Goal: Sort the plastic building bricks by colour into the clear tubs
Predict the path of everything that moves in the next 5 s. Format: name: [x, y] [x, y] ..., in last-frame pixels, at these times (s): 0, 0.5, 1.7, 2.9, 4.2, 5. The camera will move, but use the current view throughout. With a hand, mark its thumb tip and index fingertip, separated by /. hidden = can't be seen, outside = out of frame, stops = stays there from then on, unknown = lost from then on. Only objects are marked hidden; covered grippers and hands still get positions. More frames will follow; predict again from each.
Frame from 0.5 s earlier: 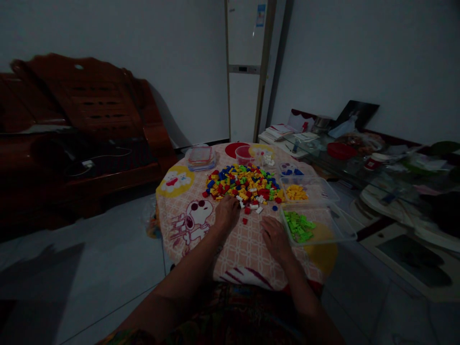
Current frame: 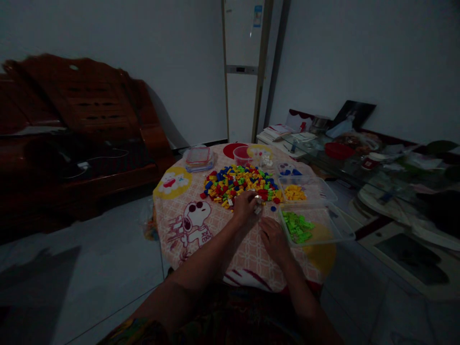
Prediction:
yellow building brick: [257, 196] [278, 191] hidden hidden hidden hidden
yellow building brick: hidden hidden hidden [224, 202] [277, 192] hidden
left hand: [256, 200]/[259, 198] [276, 198]/[281, 187] unknown

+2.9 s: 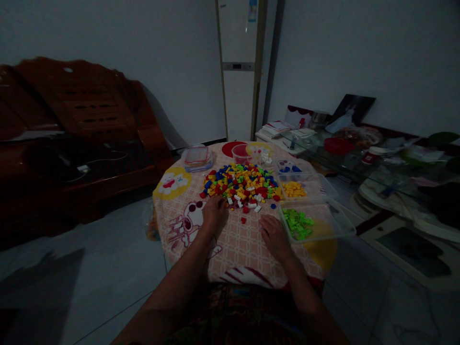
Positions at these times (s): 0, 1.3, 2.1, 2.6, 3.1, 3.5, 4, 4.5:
yellow building brick: [224, 201] [277, 189] hidden hidden hidden hidden hidden hidden
yellow building brick: hidden hidden [228, 202] [268, 190] hidden hidden hidden hidden
yellow building brick: hidden hidden hidden hidden hidden hidden [234, 203] [276, 191]
left hand: [223, 203]/[226, 201] [274, 195]/[279, 183] [227, 204]/[227, 203] [267, 196]/[270, 190] [268, 196]/[274, 186] [235, 204]/[238, 203] [235, 209]/[238, 207] [273, 194]/[277, 191]

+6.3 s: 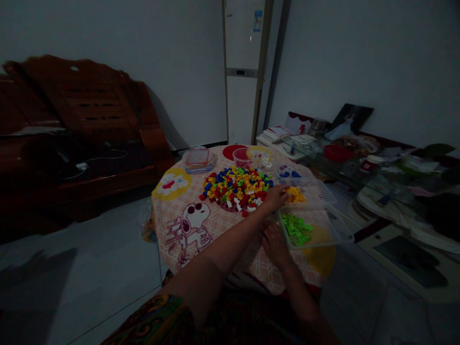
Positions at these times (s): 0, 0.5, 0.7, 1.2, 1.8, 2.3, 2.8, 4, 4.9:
yellow building brick: hidden hidden hidden [213, 196] [252, 188] hidden hidden hidden hidden
yellow building brick: hidden hidden hidden hidden hidden hidden [226, 197] [292, 190] hidden
left hand: [286, 196]/[290, 189] [252, 195]/[257, 190] [227, 195]/[231, 190] [213, 200]/[214, 194] [252, 194]/[255, 190] [268, 196]/[272, 184] [229, 200]/[229, 195] [290, 195]/[296, 188] [248, 201]/[250, 200]

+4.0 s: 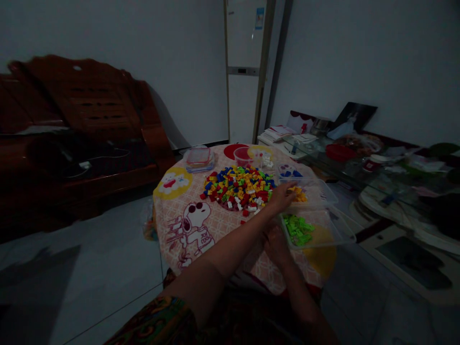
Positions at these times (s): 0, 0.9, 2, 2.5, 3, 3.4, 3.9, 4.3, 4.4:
yellow building brick: hidden [249, 196] [283, 187] hidden hidden hidden hidden hidden hidden
left hand: [291, 195]/[297, 187] [249, 201]/[251, 199] [281, 192]/[284, 187] [251, 197]/[254, 196] unknown

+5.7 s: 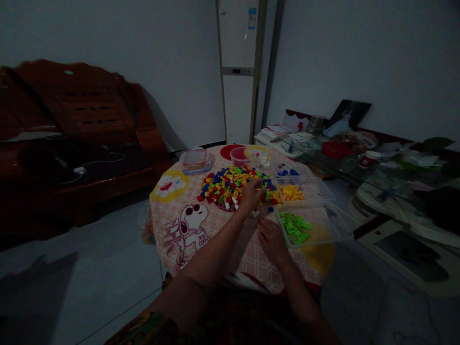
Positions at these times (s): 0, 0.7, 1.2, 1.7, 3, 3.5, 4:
white building brick: [255, 213] [255, 213] [255, 214] [256, 186] hidden hidden hidden
white building brick: hidden [250, 211] [250, 211] [250, 211] [250, 210] [255, 192] [260, 168]
left hand: [261, 189]/[264, 180] [193, 198]/[192, 194] [194, 198]/[194, 196] [194, 200]/[195, 198] stops
right hand: [260, 233]/[253, 225] [262, 231]/[255, 223] [256, 218]/[255, 207] [256, 187]/[254, 183] [250, 213]/[249, 212] [254, 186]/[255, 188] [259, 168]/[259, 167]

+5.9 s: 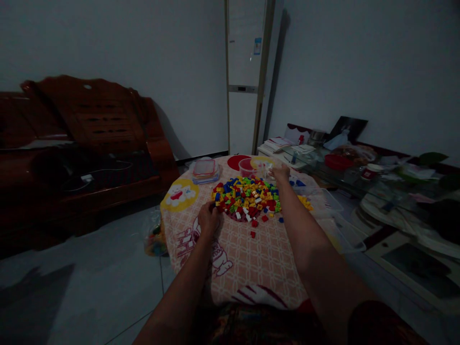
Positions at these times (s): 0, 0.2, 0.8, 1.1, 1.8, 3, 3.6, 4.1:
white building brick: [248, 218] [248, 218] [248, 217] [258, 214] [273, 170] hidden hidden hidden

